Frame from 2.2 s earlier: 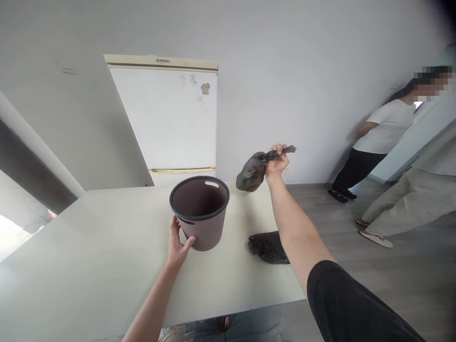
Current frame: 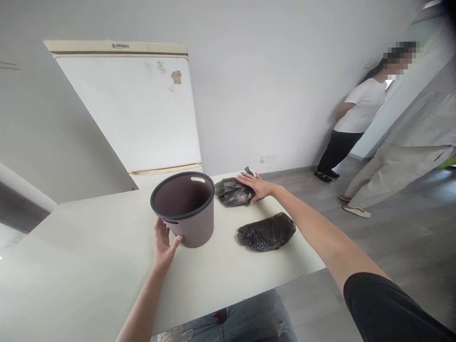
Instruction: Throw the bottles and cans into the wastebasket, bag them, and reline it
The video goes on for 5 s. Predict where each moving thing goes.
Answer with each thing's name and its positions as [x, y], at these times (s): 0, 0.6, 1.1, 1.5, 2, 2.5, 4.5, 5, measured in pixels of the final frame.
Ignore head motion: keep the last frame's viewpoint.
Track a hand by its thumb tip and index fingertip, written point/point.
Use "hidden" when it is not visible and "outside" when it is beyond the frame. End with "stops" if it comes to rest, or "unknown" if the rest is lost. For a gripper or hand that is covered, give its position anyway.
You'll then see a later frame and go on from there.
empty black bin liner: [266, 233] [268, 250] [234, 268] [222, 277] [211, 267] [189, 300] [233, 215] [173, 216]
left hand: [182, 235]/[161, 215] [175, 251]/[171, 248] [210, 253]/[216, 254] [192, 267]/[202, 261] [118, 275]/[120, 263] [108, 284]/[117, 277] [255, 307]/[314, 289] [118, 208]/[119, 217]
right hand: [250, 203]/[238, 177] [276, 236]/[268, 232] [245, 228]/[242, 233] [237, 268]/[232, 264] [275, 238]/[273, 237] [246, 283]/[239, 253] unknown

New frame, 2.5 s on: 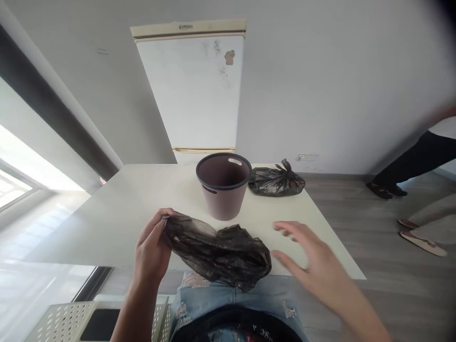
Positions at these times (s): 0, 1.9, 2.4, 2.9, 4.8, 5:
empty black bin liner: [219, 251] [291, 181] [218, 182] [224, 180] [223, 187] [222, 188]
left hand: [168, 218]/[173, 216] [309, 246]/[379, 243] [178, 166]/[178, 173] [171, 161]/[172, 177] [193, 197]/[196, 192] [183, 192]/[185, 186]

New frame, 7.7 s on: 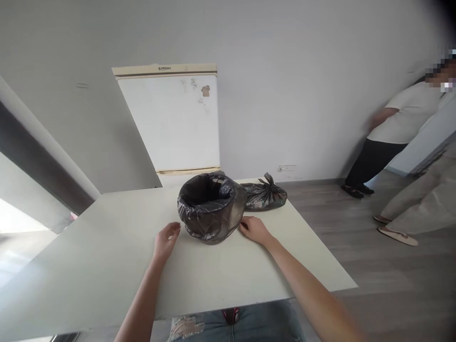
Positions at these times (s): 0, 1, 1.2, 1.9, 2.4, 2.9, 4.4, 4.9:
mauve plastic wastebasket: [208, 206] [287, 215] [289, 216] [211, 204] stops
empty black bin liner: [210, 207] [286, 214] [288, 214] [211, 203] stops
left hand: [182, 226]/[182, 225] [258, 258]/[253, 226] [261, 258]/[259, 226] [198, 234]/[192, 216] [178, 230]/[175, 244] [178, 230]/[175, 244] [178, 231]/[173, 244] [169, 227]/[171, 238]
right hand: [242, 225]/[243, 229] [281, 248]/[286, 228] [287, 251]/[293, 228] [230, 242]/[232, 216] [243, 229]/[246, 234] [243, 228]/[248, 233] stops

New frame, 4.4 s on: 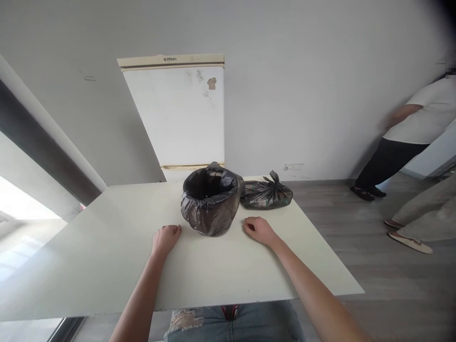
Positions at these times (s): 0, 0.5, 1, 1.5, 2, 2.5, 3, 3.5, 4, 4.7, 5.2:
mauve plastic wastebasket: [211, 200] [211, 200] [211, 201] [212, 195] [211, 192] stops
black trash bag with recyclables: [266, 195] [266, 195] [266, 195] [266, 195] [266, 195] [266, 195] [265, 198] [264, 248] [256, 261] [251, 252] [247, 249]
empty black bin liner: [212, 200] [212, 200] [212, 200] [213, 194] [211, 192] stops
left hand: [180, 226]/[175, 239] [172, 222]/[173, 233] [215, 224]/[182, 206] [213, 210]/[188, 195] [205, 206]/[184, 187] [188, 225]/[187, 234] [191, 226]/[189, 237] [213, 240]/[219, 244] [244, 224]/[248, 225] [218, 232]/[220, 218] [223, 226]/[224, 216]
right hand: [246, 226]/[252, 231] [246, 226]/[252, 231] [245, 225]/[252, 231] [251, 184]/[246, 184] [232, 162]/[221, 172] [284, 182]/[286, 179] [283, 186]/[285, 191] [272, 205]/[265, 201] [257, 210]/[256, 208] [282, 211]/[282, 204] [262, 220]/[259, 212]

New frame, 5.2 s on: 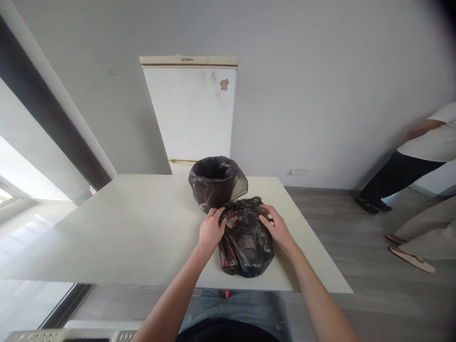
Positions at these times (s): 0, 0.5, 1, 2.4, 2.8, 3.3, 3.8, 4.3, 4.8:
black trash bag with recyclables: [245, 239] [243, 240] [244, 244] [239, 250] [243, 253] [237, 247] [237, 247] [237, 250] [237, 251]
orange soda can: hidden [234, 213] [234, 213] hidden [226, 208] [154, 206] stops
left hand: [224, 218]/[225, 210] [210, 224]/[211, 220] [224, 223]/[220, 233] [232, 222]/[228, 217] [229, 216]/[221, 203] [160, 205]/[148, 202] unknown
right hand: [261, 216]/[259, 209] [265, 220]/[271, 223] [256, 232]/[269, 235] [245, 223]/[243, 222] [243, 223]/[244, 224] [266, 212]/[263, 213] [273, 213]/[270, 220] [241, 220]/[234, 224] [226, 243]/[220, 237]

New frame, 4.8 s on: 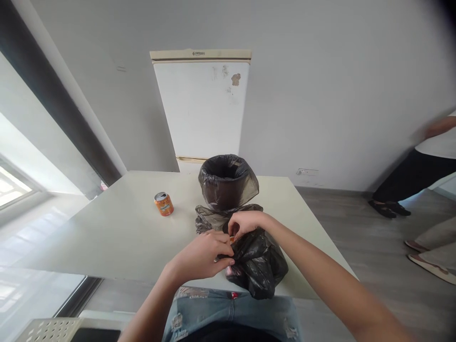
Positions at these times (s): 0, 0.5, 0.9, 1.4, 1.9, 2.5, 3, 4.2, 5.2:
orange soda can: [231, 240] [238, 230] [230, 215] [156, 217] [154, 221] stops
clear bottle with teal cap: [252, 234] [252, 234] [252, 234] [252, 234] [252, 234] [250, 231] [249, 230] [123, 205] [139, 196]
clear bottle with teal cap: [263, 227] [263, 227] [263, 227] [263, 227] [263, 227] hidden hidden [282, 221] [294, 228]
left hand: [234, 260]/[233, 266] [232, 240]/[234, 243] [231, 228]/[224, 203] [166, 221]/[148, 212] [163, 224]/[140, 214] [257, 233]/[249, 230] [255, 232]/[254, 231] [116, 190]/[110, 187] [142, 191]/[120, 181]
right hand: [236, 244]/[230, 238] [240, 231]/[236, 224] [234, 222]/[227, 221] [244, 235]/[244, 242] [266, 244]/[267, 246] [266, 226]/[264, 217] unknown

